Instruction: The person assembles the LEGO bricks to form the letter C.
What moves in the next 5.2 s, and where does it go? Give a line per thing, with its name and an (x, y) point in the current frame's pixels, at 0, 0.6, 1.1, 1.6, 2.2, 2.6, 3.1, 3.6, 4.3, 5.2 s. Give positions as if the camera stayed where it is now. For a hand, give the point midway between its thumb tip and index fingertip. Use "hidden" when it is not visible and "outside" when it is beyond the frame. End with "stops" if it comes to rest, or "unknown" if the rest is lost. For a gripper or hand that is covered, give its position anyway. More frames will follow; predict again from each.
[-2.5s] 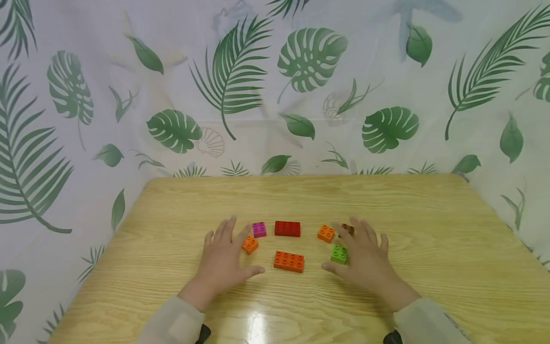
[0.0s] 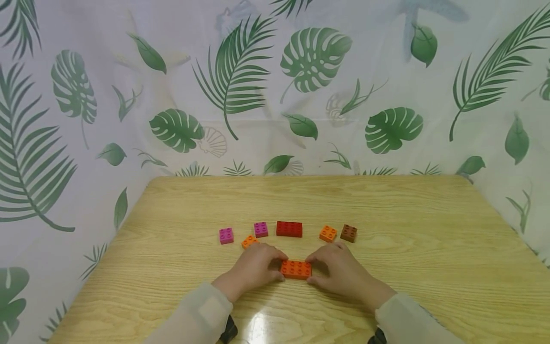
small lime green brick: (341, 255) (341, 255) (341, 255) (341, 255) (335, 255) (321, 262) (317, 267) stops
right hand: (312, 262) (315, 265) (327, 249) (341, 246) (338, 249) (324, 256) (321, 260) stops

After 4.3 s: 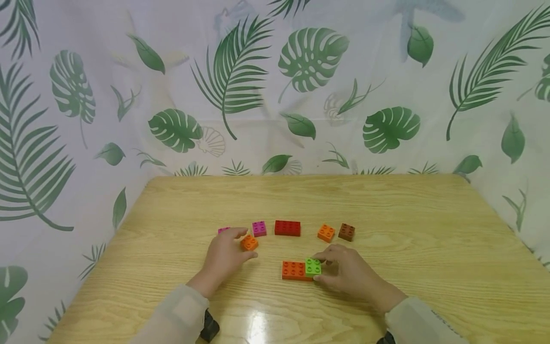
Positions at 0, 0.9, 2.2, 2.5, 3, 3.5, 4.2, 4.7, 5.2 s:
small orange brick: (249, 243) (250, 243) (282, 264) stops
left hand: (264, 236) (261, 240) (289, 257) stops
right hand: (318, 261) (318, 260) (318, 261) (318, 261) (318, 261) (335, 242) (349, 225) (351, 225) (341, 222)

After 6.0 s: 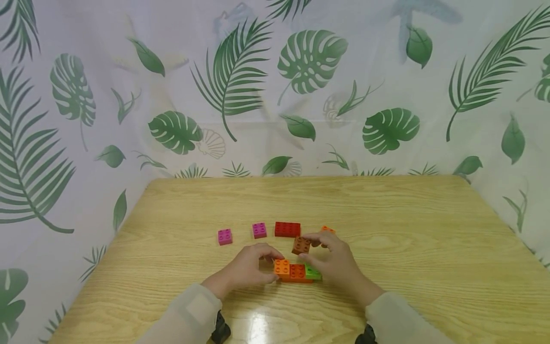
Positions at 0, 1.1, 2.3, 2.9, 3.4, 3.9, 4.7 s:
small brown brick: (301, 246) (282, 262) stops
small magenta brick: (225, 237) (225, 237) (225, 237) (225, 237) (225, 236) (226, 237) (266, 252)
left hand: (290, 260) (288, 260) (263, 243) (240, 227) (237, 229) (238, 231) (275, 246)
right hand: (307, 241) (289, 255) stops

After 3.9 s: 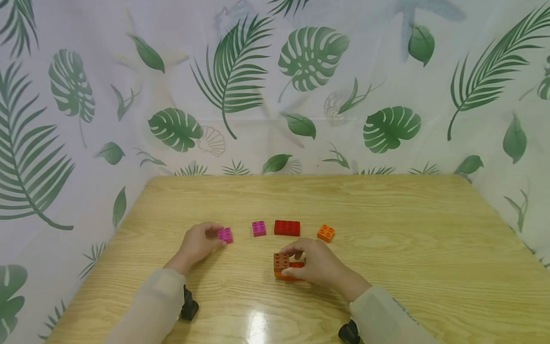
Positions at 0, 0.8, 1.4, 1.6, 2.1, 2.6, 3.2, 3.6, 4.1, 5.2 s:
small magenta brick: (225, 235) (266, 250) (279, 256) stops
left hand: (237, 229) (274, 244) (288, 250) (289, 251) (289, 253) (289, 253) (289, 252) (285, 252) (267, 230) (269, 223)

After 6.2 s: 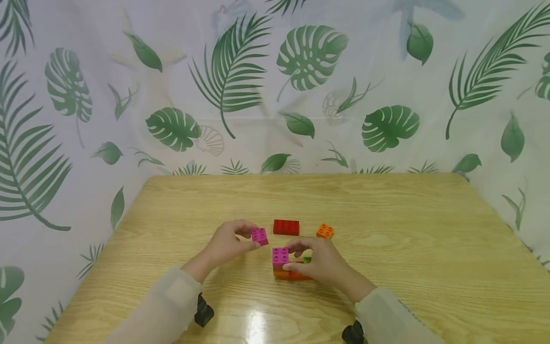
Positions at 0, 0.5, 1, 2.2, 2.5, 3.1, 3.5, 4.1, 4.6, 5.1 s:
small magenta brick: (260, 236) (274, 245) (279, 250) stops
long red brick: (286, 226) (286, 226) (286, 226) (286, 226) (286, 226) (286, 226) (287, 227) (288, 225) (293, 221) (298, 231)
left hand: (270, 231) (284, 240) (288, 245) stops
right hand: (292, 251) (292, 251) (292, 251) (291, 250) (296, 244) (298, 225) (296, 221) (298, 221) (303, 219) (308, 228)

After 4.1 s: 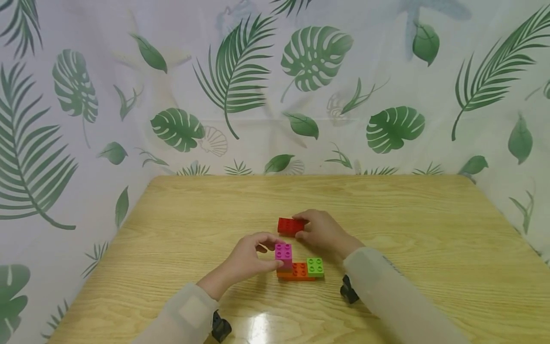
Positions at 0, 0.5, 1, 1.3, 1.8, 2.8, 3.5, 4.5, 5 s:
long red brick: (291, 226) (296, 223) (301, 233) (302, 240) (301, 246) stops
right hand: (301, 222) (306, 220) (311, 229) (311, 235) (310, 241) (310, 243) (310, 244) (320, 239) (328, 227)

